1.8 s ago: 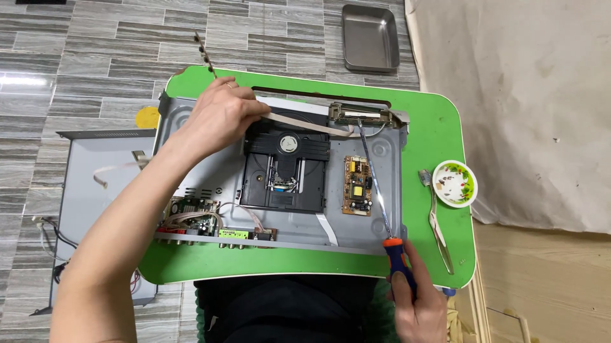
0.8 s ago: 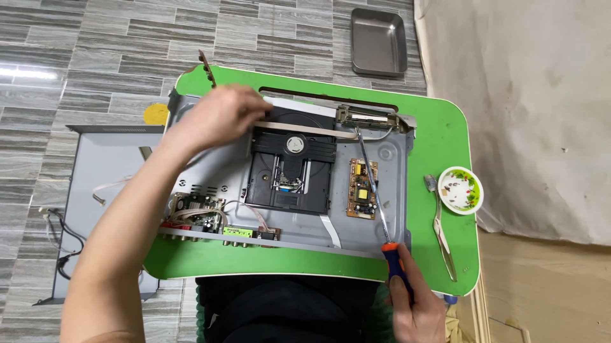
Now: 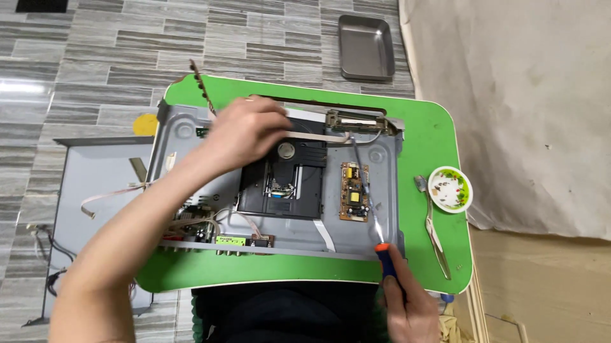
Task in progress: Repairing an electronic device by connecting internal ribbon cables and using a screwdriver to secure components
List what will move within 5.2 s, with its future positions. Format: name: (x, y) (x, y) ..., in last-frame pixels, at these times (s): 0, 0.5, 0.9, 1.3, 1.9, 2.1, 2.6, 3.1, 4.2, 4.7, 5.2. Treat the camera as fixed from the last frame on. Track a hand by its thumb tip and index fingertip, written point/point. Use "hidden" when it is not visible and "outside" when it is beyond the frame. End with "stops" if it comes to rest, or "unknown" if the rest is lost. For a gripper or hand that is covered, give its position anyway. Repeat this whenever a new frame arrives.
long screwdriver with blue and orange handle: (377, 225) (362, 218) (366, 217) (362, 216) (360, 216) (360, 216) (359, 216) (359, 217) (428, 239) (426, 243) (425, 244)
bundle of white and pink ribbon cables: (205, 143) (194, 151) stops
left hand: (288, 132)/(289, 126) (329, 140)/(330, 134) (330, 141)/(333, 124) (331, 141)/(333, 124) (330, 141)/(333, 124) (330, 141)/(333, 125) (331, 141)/(333, 125) (330, 126)/(330, 125) (321, 135)/(319, 127) (321, 134)/(321, 130) (334, 130)/(337, 119)
right hand: (391, 281)/(395, 246) (377, 275)/(377, 240) (379, 273)/(379, 237) (376, 274)/(377, 237) (375, 273)/(376, 237) (374, 273)/(374, 238) (373, 273)/(374, 237) (374, 275)/(374, 238) (441, 296)/(445, 262) stops

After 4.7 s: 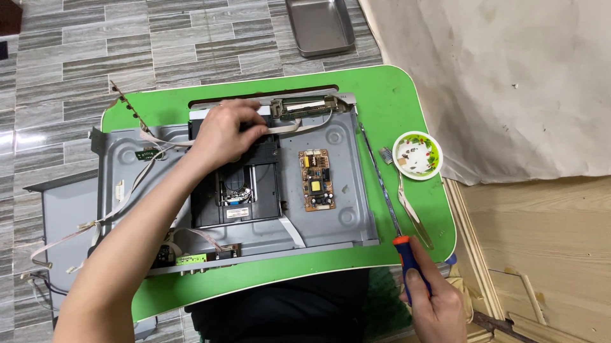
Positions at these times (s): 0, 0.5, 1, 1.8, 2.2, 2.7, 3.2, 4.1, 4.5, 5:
long screwdriver with blue and orange handle: (394, 219) (394, 221) (394, 222) (353, 219) (325, 206) (317, 204) (313, 204) (309, 204) (307, 207) (304, 208)
left hand: (265, 129)/(264, 124) (279, 121)/(280, 109) (277, 115)/(277, 113) (271, 116)/(273, 107) stops
right hand: (416, 272)/(415, 237) (415, 274)/(415, 240) (415, 275)/(415, 241) (380, 273)/(377, 235) (350, 262)/(344, 225) (342, 258)/(339, 222) (334, 260)/(332, 221) (329, 260)/(329, 222) (308, 270)/(327, 233) (309, 277)/(321, 245)

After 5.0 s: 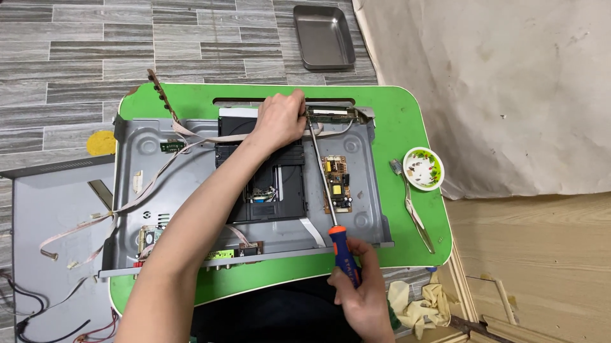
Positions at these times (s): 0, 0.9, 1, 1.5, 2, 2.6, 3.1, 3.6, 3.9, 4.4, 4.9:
long screwdriver with blue and orange handle: (331, 209) (334, 211) (332, 211) (335, 212) (336, 212) (402, 219) (490, 223) (500, 221) (498, 220) (488, 217) (466, 219)
bundle of white and pink ribbon cables: (163, 168) (163, 168) (163, 168) (163, 168) (163, 168) (163, 168) (163, 168) (163, 168) (163, 168) (150, 186) (157, 169)
left hand: (298, 117)/(298, 111) (296, 119)/(298, 112) (297, 117)/(297, 112) (296, 116)/(298, 112) (298, 117)/(298, 112) (297, 119)/(296, 108) (266, 106)/(265, 97) (295, 255)/(292, 249) (226, 217)/(224, 211) (164, 176)/(159, 175) (158, 171)/(161, 164)
right hand: (337, 274)/(346, 245) (355, 251)/(344, 235) (353, 253)/(340, 237) (351, 255)/(327, 237) (358, 248)/(329, 233) (403, 267)/(376, 245) (446, 275)/(436, 243) (435, 261)/(442, 240) (435, 261)/(440, 240) (431, 257)/(437, 236) (428, 251)/(433, 231)

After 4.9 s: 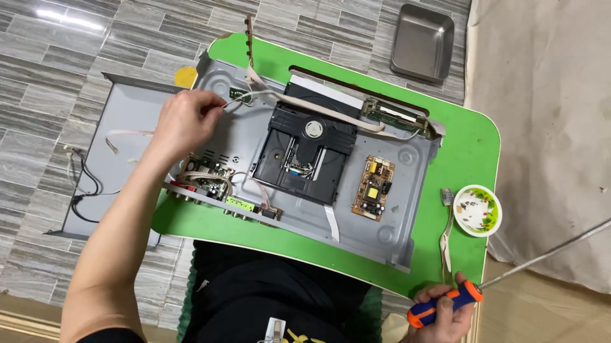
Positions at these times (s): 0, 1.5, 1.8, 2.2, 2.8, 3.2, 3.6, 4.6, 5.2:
long screwdriver with blue and orange handle: (506, 275) (371, 196) stops
bundle of white and pink ribbon cables: (219, 110) (216, 99) (228, 84) (224, 100) (203, 113) (185, 132) (182, 138) (180, 135) (190, 132)
left hand: (218, 111)/(223, 106) (216, 95)/(220, 96) (224, 85)/(226, 88) (217, 105)/(223, 106) (183, 107)/(192, 90) (125, 98)/(134, 91) (118, 141)/(127, 132) (138, 120)/(139, 112) (152, 124)/(152, 116)
right hand: (445, 295)/(459, 279) (434, 246)/(441, 227) (374, 145)/(370, 131) (348, 120)/(341, 110) (308, 110)/(298, 108) (309, 110)/(298, 107) (307, 106)/(296, 106) (297, 92)/(288, 77) (205, 136)/(202, 134)

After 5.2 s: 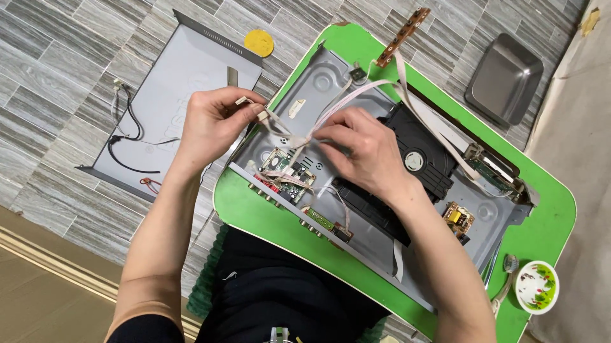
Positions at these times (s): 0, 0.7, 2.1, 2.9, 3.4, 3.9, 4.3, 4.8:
bundle of white and pink ribbon cables: (309, 136) (311, 137) (324, 117) (324, 110) (324, 115) (328, 115) (325, 115) (323, 112)
left hand: (261, 108)/(266, 102) (264, 109)/(258, 71) (307, 125)/(309, 118) (309, 118)/(314, 108) (313, 122)/(316, 115) (315, 125)/(316, 120) (313, 126)/(314, 123) (309, 128)/(309, 125)
right hand: (320, 142)/(318, 140) (318, 135)/(316, 137) (334, 132)/(320, 137) (304, 176)/(300, 169) (284, 168)/(282, 156) (308, 174)/(306, 163) (313, 177)/(305, 165) (315, 170)/(308, 163)

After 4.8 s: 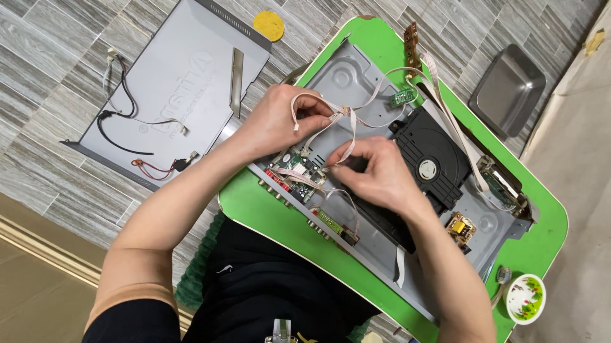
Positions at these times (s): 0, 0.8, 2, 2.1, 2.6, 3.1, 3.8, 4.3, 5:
left hand: (330, 125)/(331, 123) (330, 126)/(328, 122) (330, 124)/(329, 120) (330, 124)/(329, 121) (331, 126)/(330, 121) (331, 124)/(334, 112) (331, 122)/(332, 114) (329, 116)/(330, 114) (318, 127)/(318, 125)
right hand: (331, 170)/(325, 162) (326, 174)/(327, 168) (326, 175)/(322, 171) (325, 175)/(321, 172) (324, 172)/(322, 170) (349, 168)/(347, 140) (343, 110)/(340, 100) (361, 122)/(358, 117) (330, 132)/(322, 115)

